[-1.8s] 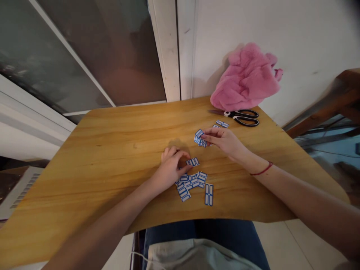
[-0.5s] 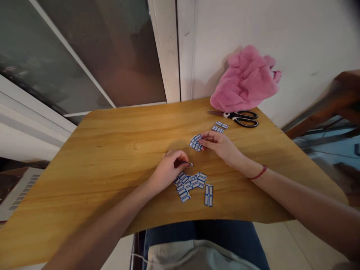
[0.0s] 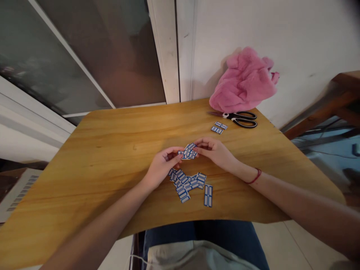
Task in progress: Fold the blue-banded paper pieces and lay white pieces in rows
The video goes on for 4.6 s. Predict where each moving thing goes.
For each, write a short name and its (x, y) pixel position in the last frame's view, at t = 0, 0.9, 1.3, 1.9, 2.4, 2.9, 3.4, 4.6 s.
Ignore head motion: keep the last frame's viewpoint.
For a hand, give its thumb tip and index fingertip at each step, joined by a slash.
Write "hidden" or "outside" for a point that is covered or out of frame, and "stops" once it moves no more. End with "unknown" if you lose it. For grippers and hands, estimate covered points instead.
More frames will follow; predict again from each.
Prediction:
stack of blue-bordered white labels: (190, 151) (192, 148) (190, 151) (187, 157) (187, 156) (187, 157) (187, 158) (212, 135)
blue-bordered white label piece: (174, 173) (171, 171) (181, 159) hidden hidden hidden hidden hidden
left hand: (184, 156)/(185, 150) (179, 178)/(178, 172) (179, 157)/(177, 157) (182, 156)/(181, 154) (182, 159)/(183, 162) (185, 161)/(185, 161) (185, 160)/(185, 160) (179, 155)/(178, 147)
right hand: (192, 150)/(193, 147) (194, 149)/(194, 144) (192, 152)/(192, 147) (190, 157)/(188, 157) (192, 156)/(187, 154) (190, 160)/(187, 158) (191, 158)/(188, 157) (217, 135)/(214, 133)

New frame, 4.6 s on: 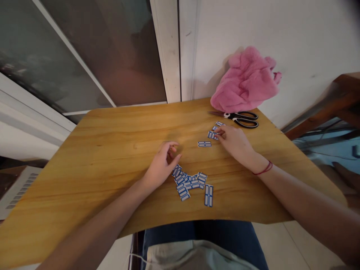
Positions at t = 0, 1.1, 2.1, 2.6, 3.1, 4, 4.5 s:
narrow blue-bordered label strips: (204, 144) (204, 143) (198, 145) (196, 150) (191, 162) (195, 147) (195, 148)
left hand: (179, 155)/(178, 146) (174, 152)/(175, 150) (186, 196)/(188, 183) (192, 187)/(191, 184) (186, 164)/(179, 164) (209, 205)/(208, 185) (205, 204)/(208, 197)
right hand: (218, 134)/(214, 133) (204, 144)/(207, 143) (199, 147)/(195, 141) (196, 151)/(195, 151) (193, 160)/(187, 164) (195, 147)/(198, 158) (195, 147)/(200, 159)

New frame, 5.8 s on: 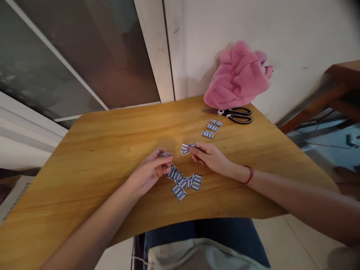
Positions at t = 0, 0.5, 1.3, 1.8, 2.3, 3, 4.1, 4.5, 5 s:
narrow blue-bordered label strips: (187, 149) (187, 149) (186, 151) (184, 157) (182, 159) (183, 161) (182, 156) stops
long blue-bordered label strip: (166, 154) (162, 159) (172, 156) (175, 158) hidden hidden hidden hidden hidden
left hand: (174, 159)/(168, 154) (162, 155)/(172, 144) (172, 152)/(172, 143) (180, 159)/(175, 148) (179, 162)/(183, 152) (179, 164)/(186, 164) (179, 158)/(180, 159) (178, 159)/(179, 160) (181, 159)/(181, 156)
right hand: (190, 148)/(194, 158) (189, 149)/(194, 159) (187, 150)/(194, 161) (186, 157)/(193, 169) (187, 158)/(189, 170) (184, 161)/(188, 168) (188, 159)/(184, 157) stops

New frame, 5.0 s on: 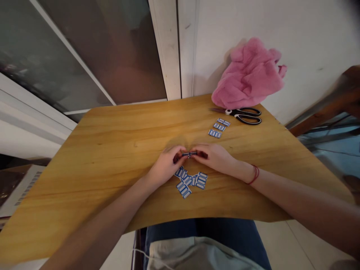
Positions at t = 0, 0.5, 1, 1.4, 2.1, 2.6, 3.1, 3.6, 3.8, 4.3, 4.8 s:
narrow blue-bordered label strips: (189, 154) (186, 152) (176, 144) stops
bunch of blue-bordered white labels: (201, 180) (201, 180) (201, 180) (201, 181) (200, 180) (205, 176) (192, 165) (189, 162) (190, 158) (191, 161) (189, 162)
blue-bordered white label piece: hidden hidden hidden hidden hidden (178, 176) (178, 176) (178, 176) (178, 176) (176, 161) (184, 166)
left hand: (185, 157)/(186, 154) (178, 151)/(179, 154) (177, 163)/(179, 156) (176, 165)/(177, 161) (175, 167)/(174, 166) (173, 170)/(171, 166) (178, 159)/(175, 159) (184, 159)/(183, 159) (179, 180)/(176, 170) (176, 164)/(176, 165) (182, 168)/(176, 162)
right hand: (192, 156)/(192, 155) (195, 152)/(191, 151) (202, 178)/(198, 167) (203, 180)/(201, 174) (201, 182)/(198, 175) (207, 180)/(209, 174) (195, 167)/(200, 160) (191, 163)/(193, 161) (192, 160)/(196, 158) (192, 162)/(195, 159) (190, 163)/(192, 160)

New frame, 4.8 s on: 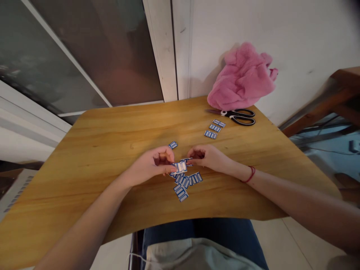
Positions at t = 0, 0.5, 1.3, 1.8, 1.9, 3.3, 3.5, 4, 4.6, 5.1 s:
bunch of blue-bordered white labels: (185, 163) (184, 166) (185, 157) (186, 159) (183, 160) (184, 164) (185, 164) (189, 149) (184, 159) (184, 160)
blue-bordered white label piece: (177, 176) (177, 176) (176, 177) (178, 161) hidden hidden hidden hidden hidden hidden
left hand: (179, 169)/(172, 164) (182, 165)/(179, 169) (176, 174)/(175, 173) (176, 160)/(172, 157) (178, 159)/(179, 155) (182, 160)/(178, 167) (182, 161)/(178, 168) (181, 185)/(180, 178) (181, 164)/(173, 164) (182, 162)/(181, 162)
right hand: (186, 163)/(188, 161) (186, 170)/(184, 165) (186, 157)/(189, 158) (187, 159)/(188, 160) (187, 161)/(187, 162) (188, 155)/(192, 166) (184, 163)/(188, 167) (192, 146)/(198, 155) (187, 158)/(191, 161) (185, 166)/(186, 162)

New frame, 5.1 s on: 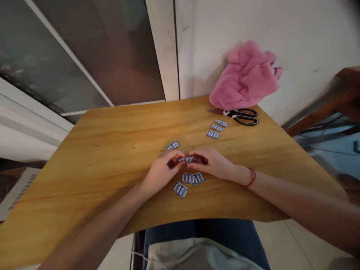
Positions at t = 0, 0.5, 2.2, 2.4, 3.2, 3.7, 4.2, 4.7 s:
narrow blue-bordered label strips: (173, 146) (173, 146) (173, 146) (173, 146) (173, 146) (175, 148) (186, 178) hidden
bunch of blue-bordered white labels: (186, 160) (188, 162) (236, 130) stops
left hand: (184, 162)/(184, 162) (186, 164)/(185, 165) (187, 161)/(182, 159) (186, 160)/(181, 160) (166, 145)/(164, 141) (172, 151)/(171, 149) (185, 178)/(182, 175) (180, 192)/(180, 182)
right hand: (187, 166)/(188, 162) (190, 167)/(190, 163) (229, 114)/(232, 122) (225, 111)/(232, 119) unknown

